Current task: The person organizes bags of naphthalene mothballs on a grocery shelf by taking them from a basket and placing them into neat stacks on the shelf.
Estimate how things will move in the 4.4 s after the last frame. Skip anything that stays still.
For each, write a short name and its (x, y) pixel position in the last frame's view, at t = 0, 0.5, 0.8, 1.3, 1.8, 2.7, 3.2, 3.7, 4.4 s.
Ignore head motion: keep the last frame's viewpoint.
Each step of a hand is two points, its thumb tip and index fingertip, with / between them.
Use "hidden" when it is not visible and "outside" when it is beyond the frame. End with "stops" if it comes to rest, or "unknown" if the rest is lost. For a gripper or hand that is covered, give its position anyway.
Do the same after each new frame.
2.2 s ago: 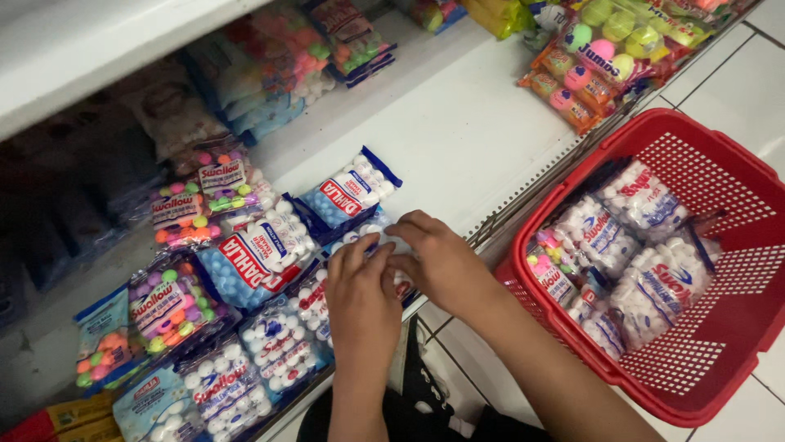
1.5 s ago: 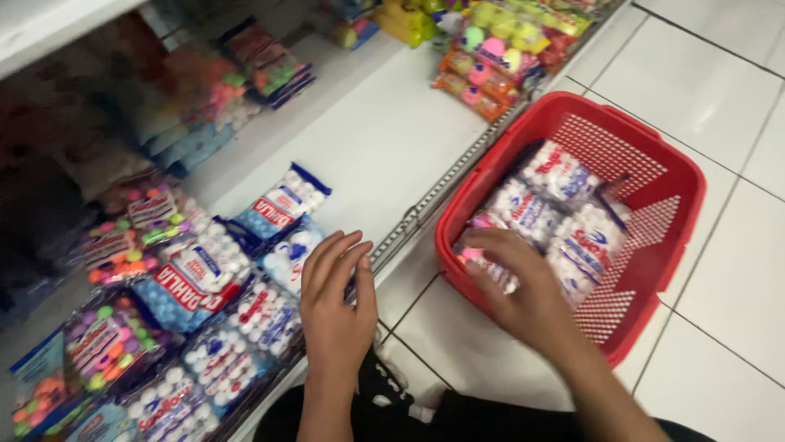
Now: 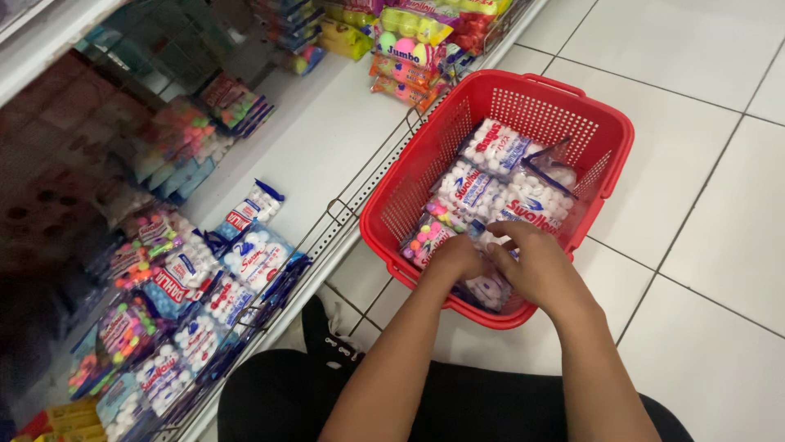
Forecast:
Swallow bag of white mothballs: (483, 285) (475, 270) (439, 238) (402, 260) (351, 333) (337, 326) (348, 320) (323, 320) (271, 223)
left hand: (495, 264)/(473, 254) (488, 258)/(464, 241) (445, 250)/(434, 231) (390, 282)/(380, 262) (350, 333)/(353, 314) (300, 313)/(328, 312) (325, 327)/(328, 302) (302, 329)/(311, 302) (285, 305)/(312, 278)
right hand: (492, 246)/(490, 230) (496, 241)/(491, 226) (492, 234)/(486, 219) (425, 277)/(431, 258) (373, 344)/(372, 319) (356, 336)/(361, 317) (377, 332)/(384, 318) (333, 335)/(338, 313) (276, 229)/(285, 216)

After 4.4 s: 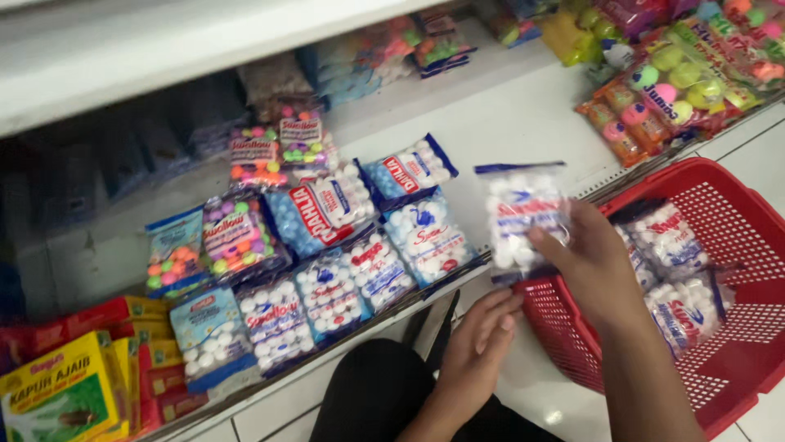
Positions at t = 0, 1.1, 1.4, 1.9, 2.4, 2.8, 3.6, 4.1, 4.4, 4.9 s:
Swallow bag of white mothballs: (525, 219) (476, 214) stops
blue and white Dahlia mothball bag: (607, 344) (607, 344) (607, 344) (607, 344) (607, 344) (607, 344) (607, 352) (615, 351) (611, 290) (706, 304)
left hand: (508, 320)/(512, 292) (542, 329)/(538, 306) (543, 332)/(538, 309) (544, 332)/(538, 313) (541, 337)/(540, 320) (536, 343)/(538, 334) (618, 344)/(592, 312) (634, 349)/(603, 328) (603, 309)/(591, 292) (725, 318)/(683, 294)
right hand: (529, 229)/(540, 218) (476, 214)/(488, 197) (472, 213)/(485, 194) (475, 199)/(485, 173) (670, 283)/(667, 272) (618, 336)/(594, 307) (674, 338)/(663, 311) (675, 335)/(663, 310) (691, 323)/(681, 302) (692, 309)/(671, 297)

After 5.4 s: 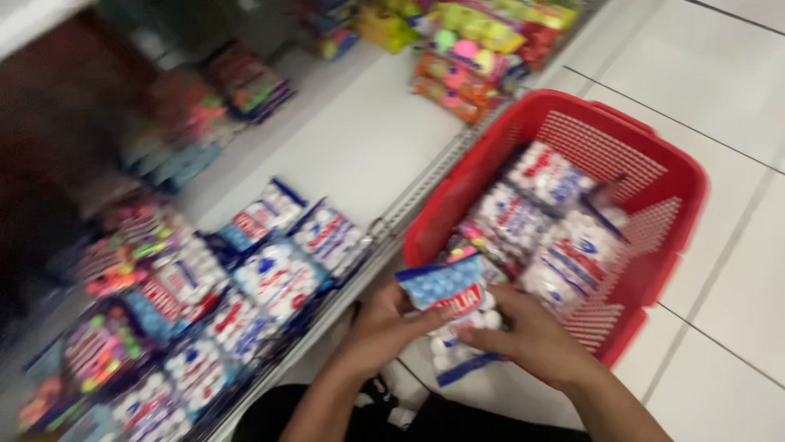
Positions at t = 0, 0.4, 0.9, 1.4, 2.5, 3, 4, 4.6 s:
blue and white Dahlia mothball bag: (453, 317) (425, 316) (415, 314) (411, 309) (395, 303) (280, 188) hidden (280, 219)
left hand: (453, 310)/(448, 283) (414, 308)/(410, 290) (397, 304)/(402, 288) (378, 293)/(385, 280) (344, 298)/(357, 271) (223, 281)/(225, 270) (251, 267)/(255, 249) (266, 266)/(269, 248)
right hand: (458, 333)/(451, 312) (453, 338)/(445, 306) (443, 336)/(433, 314) (446, 333)/(443, 307) (425, 310)/(430, 289) (292, 180)/(303, 157) (294, 189)/(297, 185) (296, 183)/(299, 183)

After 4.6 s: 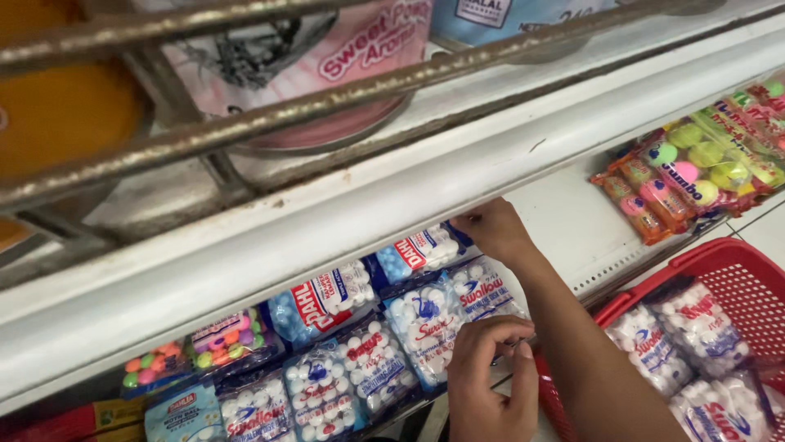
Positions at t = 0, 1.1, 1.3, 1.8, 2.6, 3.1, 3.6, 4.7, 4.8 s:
left hand: (519, 346)/(532, 328) (522, 347)/(538, 334) (526, 349)/(538, 333) (528, 347)/(540, 334) (514, 340)/(530, 328) (594, 400)/(603, 399) outside/(642, 437) (718, 336)/(663, 331) (717, 331)/(661, 327)
right hand: (455, 221)/(454, 221) (444, 222)/(447, 215) (454, 225)/(455, 216) (445, 227)/(444, 216) (514, 224)/(503, 216) (733, 417)/(712, 398) outside outside outside

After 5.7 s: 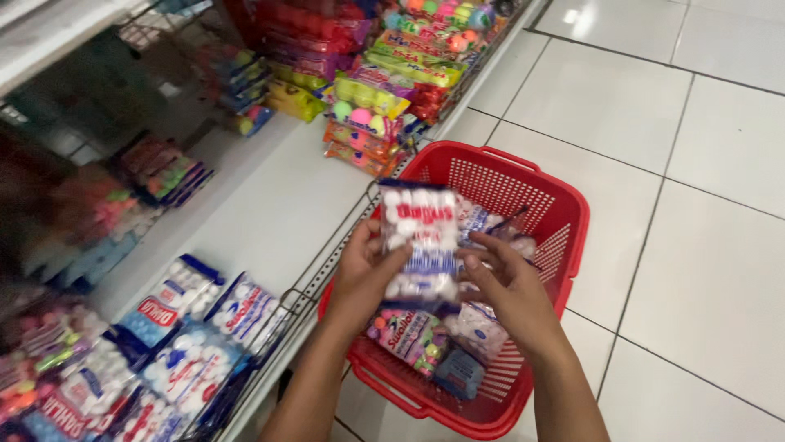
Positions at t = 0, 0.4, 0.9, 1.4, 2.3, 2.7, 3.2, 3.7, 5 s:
Bagus bag of white mothballs: (420, 243) (363, 357) (300, 429) (310, 415) (312, 380) (289, 380) (303, 324) (235, 186) (287, 263)
left hand: (409, 249)/(398, 239) (363, 373)/(355, 325) outside/(313, 415) outside/(322, 399) (263, 415)/(289, 382) (257, 399)/(270, 366) (240, 403)/(308, 349) (343, 389)/(378, 369) (358, 318)/(355, 321)
right hand: (468, 258)/(467, 235) (379, 331)/(415, 331) (304, 424)/(324, 390) (311, 404)/(314, 370) (352, 392)/(348, 348) (318, 383)/(318, 369) (319, 324)/(317, 314) (259, 184)/(256, 178) (294, 254)/(310, 244)

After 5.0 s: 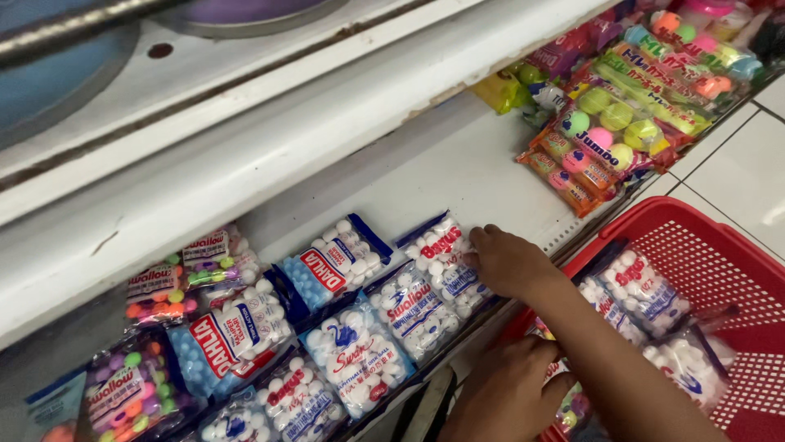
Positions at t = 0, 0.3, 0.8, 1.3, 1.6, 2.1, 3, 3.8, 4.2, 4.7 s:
Bagus bag of white mothballs: (643, 290) (643, 290) (643, 290) (643, 290) (643, 290) (636, 279) (621, 273) (593, 380) (570, 395) (556, 390)
left hand: (570, 377)/(549, 372) (569, 377)/(550, 370) (596, 385)/(599, 380) (624, 418)/(626, 402) (618, 417)/(606, 390) (622, 418)/(608, 392) (623, 416)/(608, 397) (622, 378)/(608, 351) (604, 366)/(598, 359) (584, 370)/(570, 337)
right hand: (464, 255)/(476, 249) (465, 255)/(469, 227) (621, 320)/(613, 295) (682, 376)/(678, 355) (676, 373)/(669, 349) (649, 304)/(656, 270) (616, 303)/(664, 266) (587, 438)/(643, 359) (596, 437)/(578, 397) (584, 441)/(570, 408)

